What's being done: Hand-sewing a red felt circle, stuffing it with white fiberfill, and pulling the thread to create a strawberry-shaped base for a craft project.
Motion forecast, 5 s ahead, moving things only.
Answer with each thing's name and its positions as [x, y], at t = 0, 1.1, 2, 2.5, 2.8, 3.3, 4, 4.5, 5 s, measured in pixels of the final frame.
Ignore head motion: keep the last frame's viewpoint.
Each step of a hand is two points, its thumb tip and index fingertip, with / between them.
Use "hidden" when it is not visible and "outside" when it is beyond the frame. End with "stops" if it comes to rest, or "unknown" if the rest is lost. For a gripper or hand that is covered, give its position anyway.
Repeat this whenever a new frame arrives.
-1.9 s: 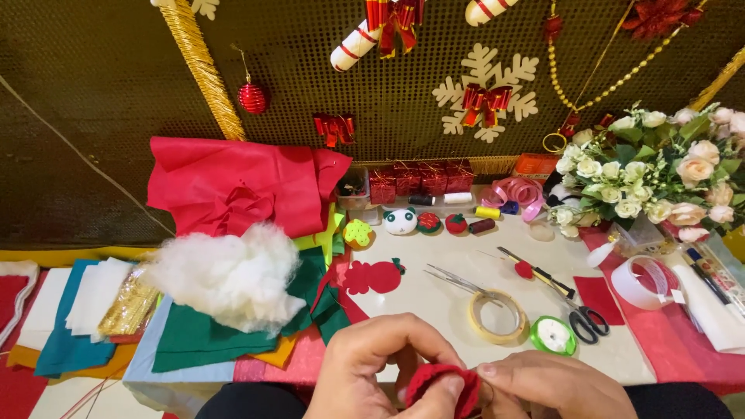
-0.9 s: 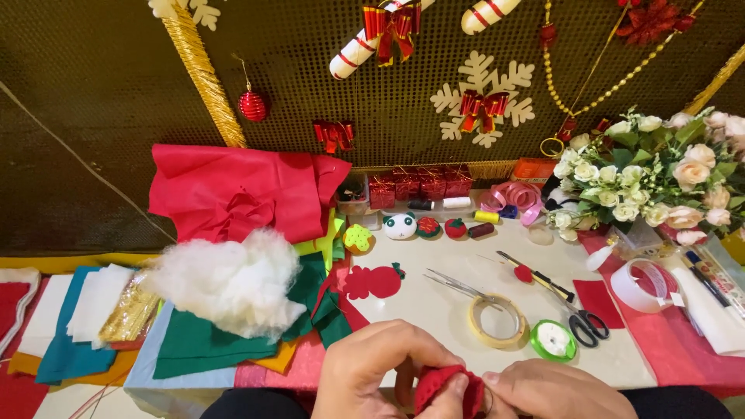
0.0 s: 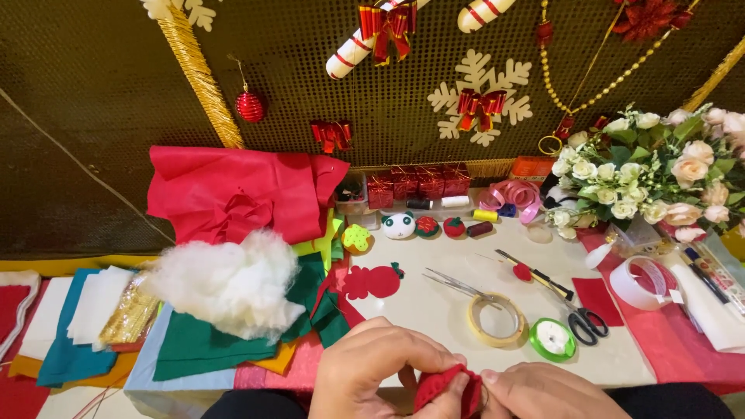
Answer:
red felt circle: [448, 391] [458, 398] [459, 400] [455, 403] [455, 403] [464, 382] [447, 374] [447, 380] [449, 373]
sewing needle with thread: [481, 378] [482, 394] [483, 393] hidden hidden hidden [478, 370] [480, 376] [481, 368]
left hand: [454, 388]/[452, 372] [434, 388]/[444, 393] [439, 394]/[448, 398] [452, 405]/[451, 402] [452, 407]/[450, 400] [448, 384]/[448, 328] [447, 373]/[446, 351] [445, 372]/[448, 354] [446, 366]/[450, 350]
right hand: [497, 381]/outside [510, 397]/[503, 410] [505, 395]/[509, 418] [503, 403]/[511, 416] [514, 412]/[497, 397] [514, 386]/[516, 392] [485, 393]/[489, 389] [487, 398]/[494, 392] [488, 390]/[497, 387]

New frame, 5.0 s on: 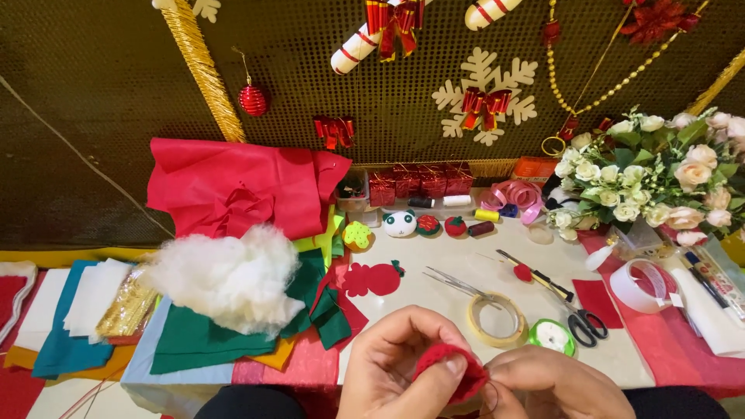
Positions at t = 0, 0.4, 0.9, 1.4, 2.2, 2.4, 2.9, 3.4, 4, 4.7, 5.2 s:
red felt circle: [453, 372] [366, 244] [320, 222] [325, 222] [326, 225] [328, 228] [329, 228] [341, 228] [360, 234] [398, 278] [422, 318]
sewing needle with thread: [484, 368] [415, 303] [338, 231] [340, 219] [404, 166] [412, 175] [410, 184] [392, 167] [349, 146] [422, 277] [454, 314]
left hand: [450, 365]/[454, 349] [357, 243]/[369, 234] [312, 218]/[327, 211] [315, 218]/[331, 213] [313, 218]/[329, 214] [315, 218]/[332, 216] [318, 220]/[334, 217] [331, 221]/[344, 219] [352, 229]/[366, 221] [398, 275]/[399, 262] [411, 312]/[412, 292]
right hand: [491, 389]/[501, 386] [393, 264]/[390, 263] [348, 247]/[354, 229] [342, 229]/[347, 226] [416, 178]/[414, 167] [423, 184]/[419, 173] [417, 194]/[415, 179] [398, 173]/[397, 159] [353, 145]/[353, 147] [423, 289]/[422, 283] [454, 333]/[453, 326]

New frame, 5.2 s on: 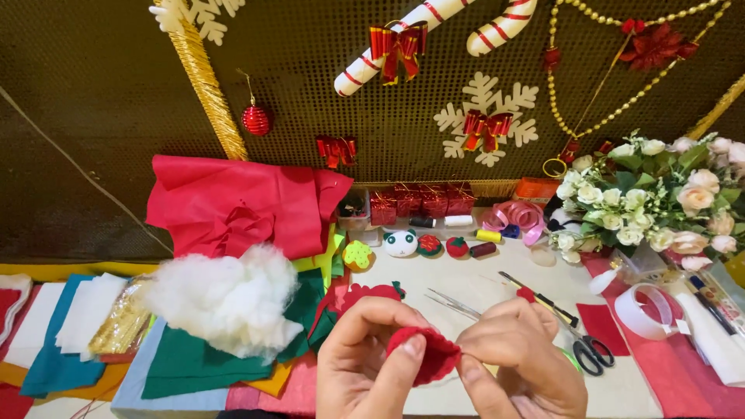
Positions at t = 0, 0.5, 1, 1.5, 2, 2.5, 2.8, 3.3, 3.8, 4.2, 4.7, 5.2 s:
red felt circle: [426, 355] [426, 356] [428, 357] [432, 367] [432, 374] [438, 383] [438, 384] [440, 389] [445, 395] [441, 392] [447, 387] [462, 380]
sewing needle with thread: [459, 350] [459, 355] [461, 358] [465, 361] [468, 370] [473, 379] [473, 382] [471, 384] [471, 384] [460, 381] [460, 370] [533, 284]
left hand: [414, 348]/[416, 328] [416, 349]/[415, 334] [417, 350]/[418, 337] [425, 361]/[419, 343] [417, 368]/[423, 355] [420, 377]/[426, 372] [421, 373]/[423, 379] [423, 376]/[425, 383] [436, 397]/[434, 386] [430, 386]/[431, 374] [447, 392]/[443, 384] [451, 384]/[467, 375]
right hand: [459, 371]/[458, 364] [461, 377]/[460, 374] [463, 377]/[466, 376] [466, 374]/[470, 374] [464, 381]/[472, 381] [471, 390]/[483, 392] [470, 396]/[484, 398] [475, 401]/[478, 398] [470, 395]/[481, 397] [468, 410]/[469, 378] [481, 382]/[465, 353] [540, 295]/[526, 290]

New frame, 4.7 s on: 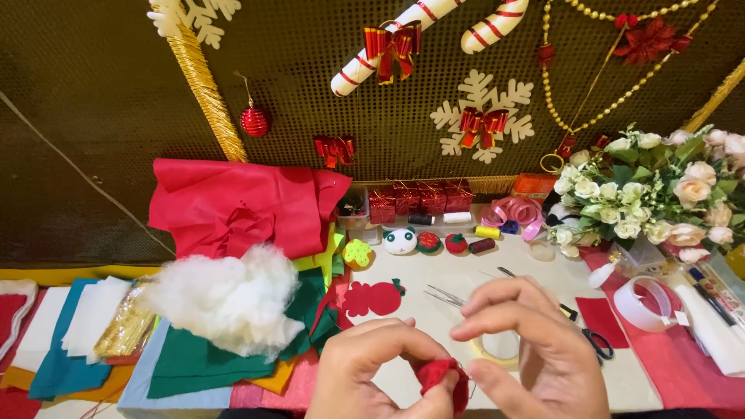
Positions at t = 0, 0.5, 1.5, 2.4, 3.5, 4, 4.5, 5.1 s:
red felt circle: [445, 383] [459, 376] [460, 392] [438, 345] hidden [427, 307] stops
sewing needle with thread: [455, 364] [522, 278] [675, 224] hidden hidden [457, 299] stops
large white fiberfill clump: [223, 300] [223, 300] [223, 300] [223, 300] [223, 300] [246, 305] [253, 304] [257, 308]
left hand: [443, 387]/[438, 379] [447, 379]/[463, 370] [459, 397]/[474, 378] [437, 361]/[441, 317] [305, 291]/[301, 275] [231, 281]/[176, 264] [334, 294]/[316, 241] [297, 287]/[297, 267]
right hand: [478, 377]/[461, 348] [532, 289]/[518, 284] outside/[710, 170] [470, 360]/[471, 359] [404, 299]/[418, 270] [318, 300]/[318, 299] [332, 287]/[328, 271] [425, 221]/[427, 211]

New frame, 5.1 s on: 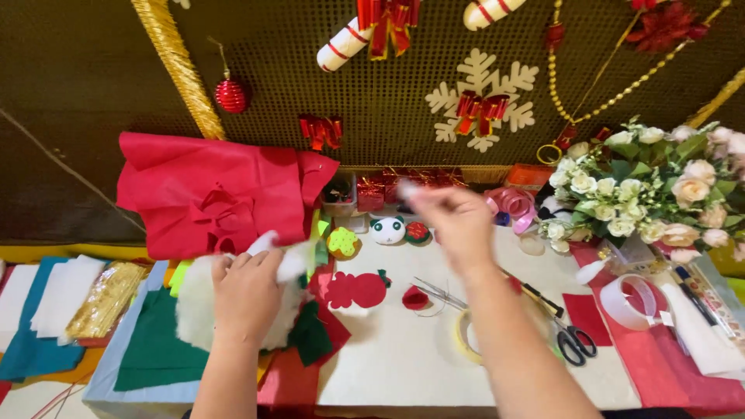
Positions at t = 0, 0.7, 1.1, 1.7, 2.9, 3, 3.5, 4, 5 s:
large white fiberfill clump: [233, 297] [235, 292] [246, 289] [208, 287] stops
small white fiberfill tuft: [409, 190] [368, 225] [335, 267] [468, 284] [455, 292] [468, 284] [432, 299] [442, 317] hidden
left hand: [278, 274]/[277, 253] [285, 276]/[294, 257] [298, 275]/[305, 262] [305, 252]/[239, 221] [408, 295]/[428, 262] [411, 291]/[420, 256] [431, 306]/[421, 284] [378, 275]/[403, 265] [409, 319]/[445, 274]
right hand: [417, 209]/[419, 199] [370, 231]/[362, 232] [359, 247]/[347, 243] [458, 265]/[460, 260] [468, 291]/[462, 282] [480, 286]/[476, 273] [453, 310]/[446, 276] [450, 329]/[435, 300] [447, 311]/[453, 269]

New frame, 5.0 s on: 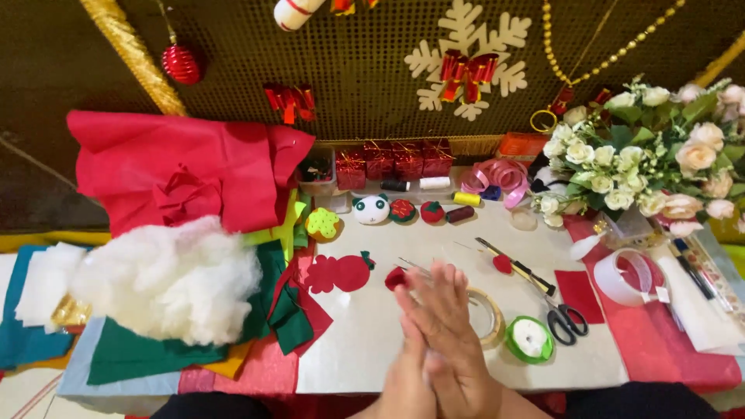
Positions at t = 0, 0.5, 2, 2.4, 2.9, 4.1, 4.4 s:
red felt circle: [396, 278] [396, 278] [408, 310] [395, 298] [387, 302] [396, 321] [397, 321]
small white fiberfill tuft: hidden hidden hidden hidden [489, 242] [418, 304] [399, 322]
left hand: [384, 322]/[430, 268] [389, 293]/[413, 240] [403, 290]/[435, 302] [430, 313]/[417, 269] [423, 311]/[398, 273] [408, 337]/[394, 275] [425, 332]/[408, 275]
right hand: [431, 308]/[441, 259] [500, 291]/[487, 248] [460, 266]/[448, 273] [458, 264]/[447, 272] [484, 263]/[472, 217] [400, 373]/[394, 341] [428, 378]/[400, 321]

